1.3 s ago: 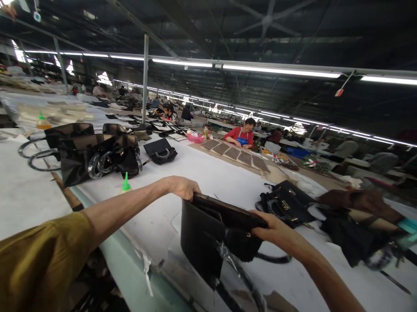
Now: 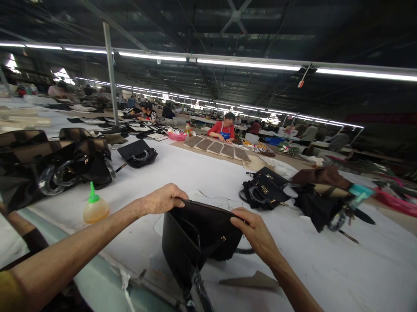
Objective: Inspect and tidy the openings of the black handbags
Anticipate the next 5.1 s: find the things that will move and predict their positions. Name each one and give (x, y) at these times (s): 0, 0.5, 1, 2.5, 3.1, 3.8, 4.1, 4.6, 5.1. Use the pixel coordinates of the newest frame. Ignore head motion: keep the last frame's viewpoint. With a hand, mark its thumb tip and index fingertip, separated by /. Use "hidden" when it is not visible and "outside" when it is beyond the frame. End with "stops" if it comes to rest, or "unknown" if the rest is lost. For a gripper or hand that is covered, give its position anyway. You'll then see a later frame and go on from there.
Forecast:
black handbag with wrapped handles: (198, 239) (197, 238) (196, 239) (189, 246) (201, 239) (201, 231) (197, 233) (196, 231) (194, 229)
left hand: (183, 206)/(187, 211) (183, 206)/(186, 210) (181, 206)/(185, 210) (182, 207)/(185, 208) (173, 185)/(174, 181) (172, 223)/(180, 218) (171, 225)/(179, 213) (175, 205)/(179, 208) (177, 202)/(181, 204)
right hand: (234, 219)/(231, 224) (229, 215)/(224, 213) (218, 221)/(219, 222) (188, 205)/(192, 205) (205, 193)/(211, 203) (233, 213)/(241, 223) (230, 213)/(239, 224) (230, 212)/(238, 220) (227, 210)/(237, 220)

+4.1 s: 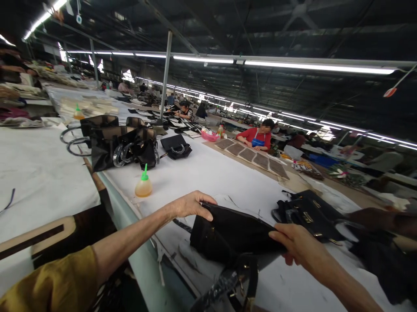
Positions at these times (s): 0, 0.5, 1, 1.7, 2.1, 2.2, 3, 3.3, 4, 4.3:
black handbag with wrapped handles: (233, 239) (232, 237) (231, 234) (238, 241) (238, 244) (239, 244) (228, 256) (229, 257) (230, 261) (231, 262)
left hand: (212, 222)/(218, 213) (216, 204)/(217, 208) (217, 202)/(219, 205) (223, 209)/(235, 212) (244, 222)/(246, 216) (243, 220)/(242, 219) (235, 218)/(228, 220) (239, 221)/(229, 223) (240, 221)/(236, 224) (242, 219)/(235, 223)
right hand: (272, 232)/(282, 247) (271, 230)/(282, 243) (269, 227)/(281, 242) (273, 232)/(287, 249) (275, 233)/(289, 252) (275, 232)/(290, 251) (251, 222)/(265, 236) (253, 224)/(260, 230) (245, 218)/(247, 231) (267, 221)/(260, 218)

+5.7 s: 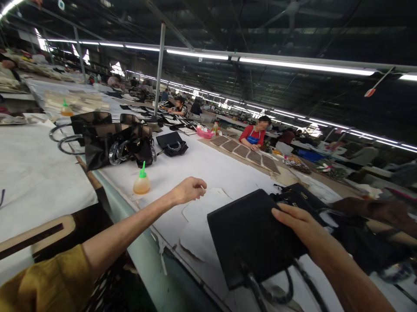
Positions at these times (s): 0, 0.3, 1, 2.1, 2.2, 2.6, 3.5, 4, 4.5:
black handbag with wrapped handles: (253, 238) (241, 214) (209, 232) (223, 237) (219, 233) (229, 240) stops
left hand: (207, 194)/(208, 193) (218, 205)/(222, 185) (209, 206)/(216, 185) (183, 222)/(196, 205) (185, 227)/(197, 202) (215, 225)/(228, 196) (221, 209)/(230, 208) (233, 212)/(252, 215) (240, 211)/(235, 214)
right hand: (272, 210)/(270, 211) (270, 214)/(268, 216) (258, 242)/(254, 240) (272, 246)/(271, 257) (267, 245)/(266, 255) (263, 248)/(260, 242) (261, 236)/(258, 239) (260, 234)/(258, 240) (262, 231)/(257, 231)

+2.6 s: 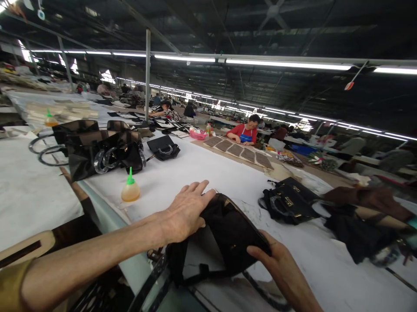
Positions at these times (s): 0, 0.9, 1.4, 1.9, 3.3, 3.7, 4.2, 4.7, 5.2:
left hand: (200, 226)/(214, 196) (209, 209)/(218, 208) (220, 211)/(238, 212) (227, 209)/(223, 213) (227, 207)/(224, 206) (227, 204)/(224, 205) (227, 203)/(225, 205) (228, 204)/(226, 201) (202, 204)/(215, 198)
right hand: (251, 245)/(249, 240) (249, 233)/(248, 236) (248, 232)/(247, 238) (250, 228)/(246, 228) (254, 225)/(254, 241) (253, 226)/(250, 239) (253, 223)/(251, 234) (236, 206)/(236, 213) (234, 206)/(236, 214)

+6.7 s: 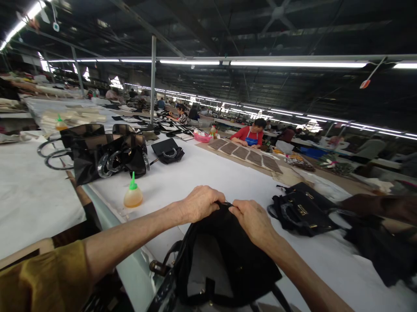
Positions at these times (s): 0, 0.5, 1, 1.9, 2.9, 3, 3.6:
left hand: (217, 207)/(223, 208) (218, 206)/(219, 211) (217, 204)/(219, 206) (199, 228)/(204, 219) (198, 217)/(200, 209) (198, 216)/(199, 210) (196, 213)/(200, 211)
right hand: (234, 209)/(237, 217) (233, 209)/(237, 217) (229, 206)/(231, 210) (250, 213)/(258, 226) (250, 220)/(255, 231) stops

